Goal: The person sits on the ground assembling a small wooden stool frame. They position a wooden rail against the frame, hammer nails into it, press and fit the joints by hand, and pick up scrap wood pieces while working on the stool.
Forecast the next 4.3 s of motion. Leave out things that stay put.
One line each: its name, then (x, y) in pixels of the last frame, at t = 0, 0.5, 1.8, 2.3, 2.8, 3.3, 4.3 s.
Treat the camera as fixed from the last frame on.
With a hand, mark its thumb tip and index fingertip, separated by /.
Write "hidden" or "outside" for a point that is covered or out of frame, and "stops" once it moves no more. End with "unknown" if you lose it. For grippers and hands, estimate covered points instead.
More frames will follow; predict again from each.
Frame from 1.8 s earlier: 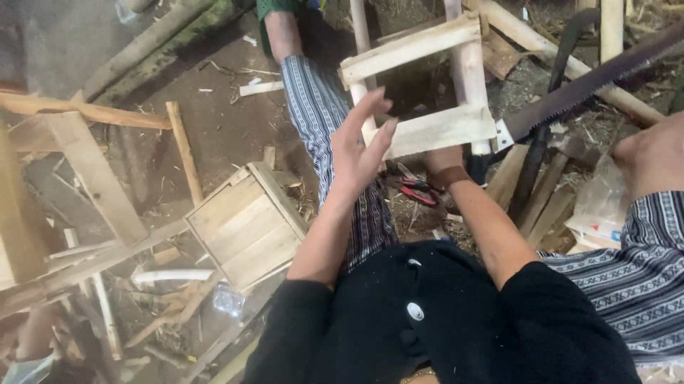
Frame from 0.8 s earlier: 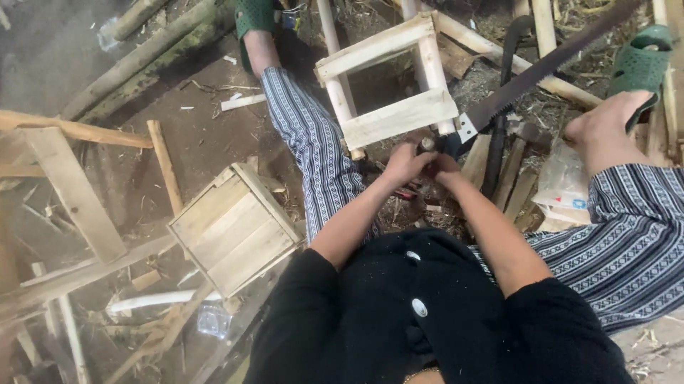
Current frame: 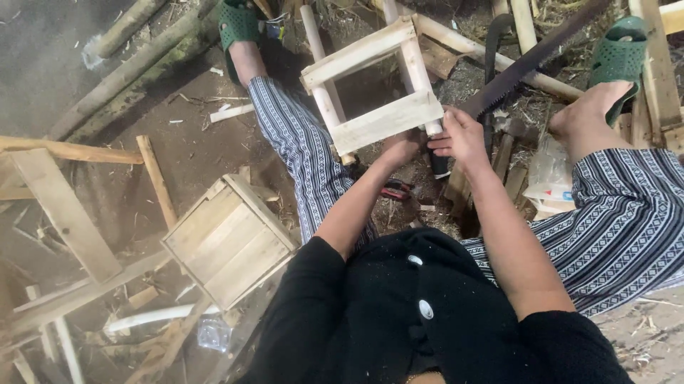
hammer: (506, 149) (506, 149) (506, 149) (506, 149) (506, 149) (499, 151) (466, 95)
left hand: (424, 140)/(420, 139) (428, 134)/(422, 138) (424, 129)/(417, 131) (423, 119)/(421, 110) (424, 104)/(422, 99) (421, 103)/(419, 100) (418, 104)/(412, 99)
right hand: (449, 111)/(443, 106) (447, 114)/(442, 107) (440, 117)/(441, 107) (440, 117)/(440, 107) (436, 117)/(437, 108) (494, 165)/(504, 157) (465, 119)/(468, 100)

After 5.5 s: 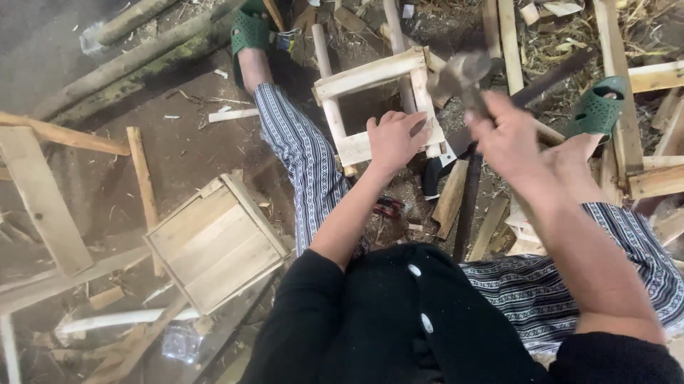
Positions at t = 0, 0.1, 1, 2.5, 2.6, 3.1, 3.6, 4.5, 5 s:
hammer: (473, 94) (462, 108) (460, 105) (523, 178) (520, 172) (507, 176) stops
left hand: (425, 131)/(424, 119) (424, 130)/(423, 119) (420, 130)/(420, 117) (440, 143)/(437, 157) (436, 139)/(438, 160) (436, 136)/(438, 152) (438, 159)/(438, 162) (387, 189)/(381, 178) (412, 177)/(405, 174)
right hand: (469, 112)/(470, 102) (462, 125)/(467, 114) (464, 124)/(464, 116) (513, 184)/(530, 175) (507, 185)/(524, 175) (491, 185)/(507, 181) (478, 161)/(497, 153) (449, 152)/(444, 144) (447, 140)/(443, 139)

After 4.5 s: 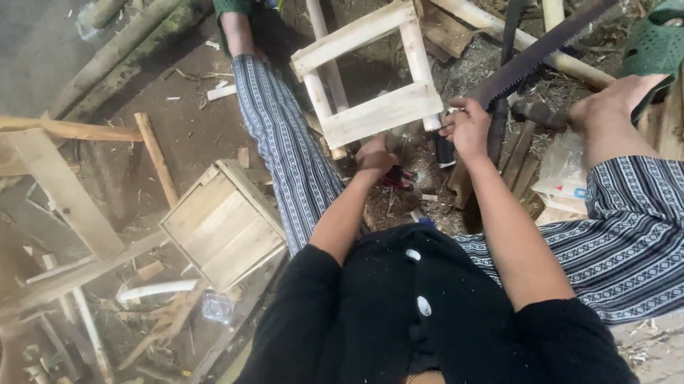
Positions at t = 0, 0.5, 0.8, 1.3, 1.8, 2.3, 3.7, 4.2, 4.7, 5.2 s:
wooden stool frame: (367, 75) (369, 72) (365, 75) (366, 77) (366, 79) (366, 82) (370, 75) (367, 73) (380, 69) (377, 67)
pale wood strip: (221, 93) (221, 93) (221, 93) (221, 93) (221, 93) (221, 93) (221, 93) (221, 93) (221, 93) (243, 96)
left hand: (392, 154)/(386, 142) (416, 141)/(409, 138) (421, 128)/(420, 128) (424, 126)/(422, 131) (427, 126)/(419, 135) (428, 127)/(422, 134) (436, 138)/(433, 132) (415, 173)/(411, 155) (201, 93)/(205, 93) (235, 98)/(232, 94)
right hand: (455, 111)/(451, 101) (447, 101)/(445, 99) (440, 103)/(443, 97) (439, 107)/(441, 100) (436, 108)/(439, 101) (434, 111)/(439, 105) (446, 104)/(448, 99) (438, 102)/(438, 97) (451, 106)/(449, 100) (450, 104)/(449, 95)

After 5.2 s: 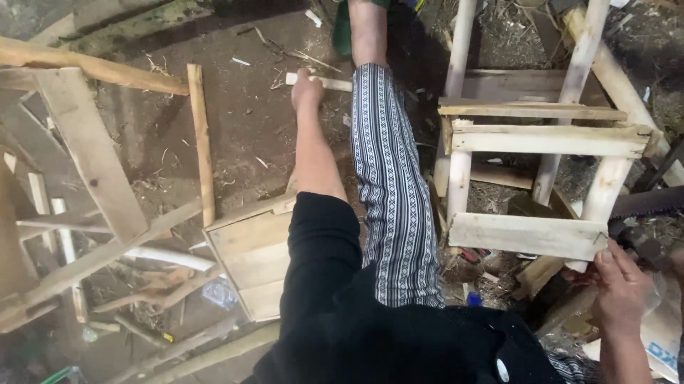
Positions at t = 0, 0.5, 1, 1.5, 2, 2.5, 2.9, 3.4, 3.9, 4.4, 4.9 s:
wooden stool frame: (534, 165) (527, 159) (516, 157) (544, 198) (539, 214) (553, 221) (543, 208) (530, 203) (524, 197) (523, 191) (538, 191)
pale wood strip: (321, 82) (311, 77) (314, 102) (338, 146) (483, 253) (495, 246) (500, 254) (502, 258) (504, 259) (508, 261) (519, 259)
left hand: (313, 85)/(309, 75) (317, 86)/(305, 92) (325, 107)/(313, 107) (340, 143)/(342, 130) (485, 254)/(487, 251) (498, 235)/(496, 235) (497, 241)/(495, 242) (502, 248)/(501, 245) (509, 253)/(511, 246) (512, 255)/(519, 245) (508, 259)/(512, 248)
right hand: (603, 254)/(600, 235) (597, 256)/(598, 238) (582, 246)/(578, 226) (609, 278)/(605, 254) (570, 288)/(629, 268) (557, 284)/(645, 285) (551, 270)/(618, 263) (556, 258)/(598, 261) (544, 256)/(583, 257) (544, 253)/(581, 252) (557, 256)/(588, 257)

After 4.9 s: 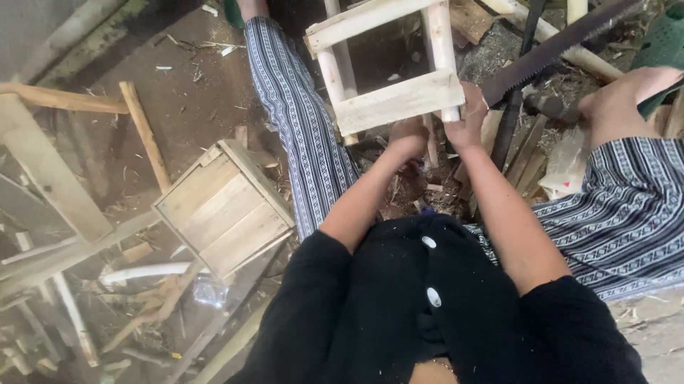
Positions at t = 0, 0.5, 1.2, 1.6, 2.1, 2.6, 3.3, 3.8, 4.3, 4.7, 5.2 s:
square slatted wooden box: (223, 210) (223, 210) (223, 210) (223, 210) (223, 210) (223, 210) (208, 208) (217, 214) (207, 224) stops
left hand: (419, 143)/(422, 135) (426, 139)/(419, 130) (427, 139)/(418, 129) (426, 137)/(417, 125) (426, 140)/(421, 136) (433, 160)/(424, 137) (271, 202)/(267, 187) (272, 219)/(272, 199) (230, 132)/(227, 131) (240, 134)/(240, 137) (236, 112)/(226, 113)
right hand: (428, 104)/(446, 92) (425, 109)/(449, 87) (424, 111)/(442, 89) (422, 115)/(444, 93) (424, 105)/(441, 88) (429, 102)/(439, 85) (423, 93)/(438, 70) (429, 87)/(443, 62) (439, 78)/(441, 69) (434, 97)/(443, 83) (434, 96)/(443, 84)

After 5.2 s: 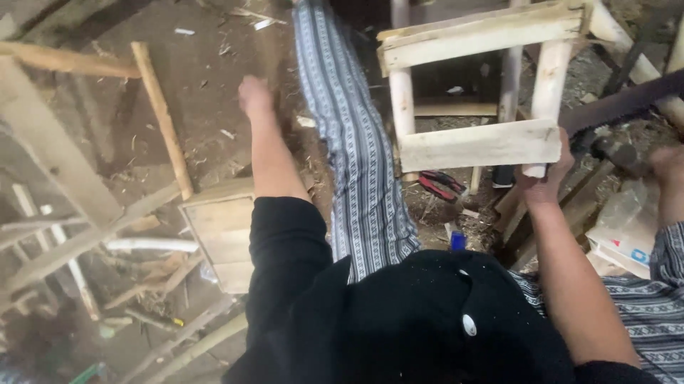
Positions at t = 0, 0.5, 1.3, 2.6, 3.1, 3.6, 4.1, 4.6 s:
wooden stool frame: (481, 83) (474, 80) (475, 116) (476, 66) (469, 73) stops
red-handled pliers: (440, 185) (440, 185) (440, 185) (440, 185) (440, 185) (440, 185) (435, 179) (455, 229)
brown wood scrap: (265, 107) (263, 102) (439, 178) (370, 132) (432, 141) (452, 156) stops
left hand: (269, 86)/(257, 85) (224, 80)/(228, 78) (449, 183)/(456, 157) (384, 124)/(388, 134) (437, 154)/(443, 162) (432, 168)/(434, 172) (449, 169)/(440, 170) (450, 153)/(438, 151)
right hand: (523, 139)/(538, 126) (518, 136)/(543, 114) (524, 148)/(561, 134) (521, 138)/(542, 124) (515, 147)/(541, 127) (506, 170)/(561, 146) (442, 192)/(444, 176) (456, 230)/(457, 228)

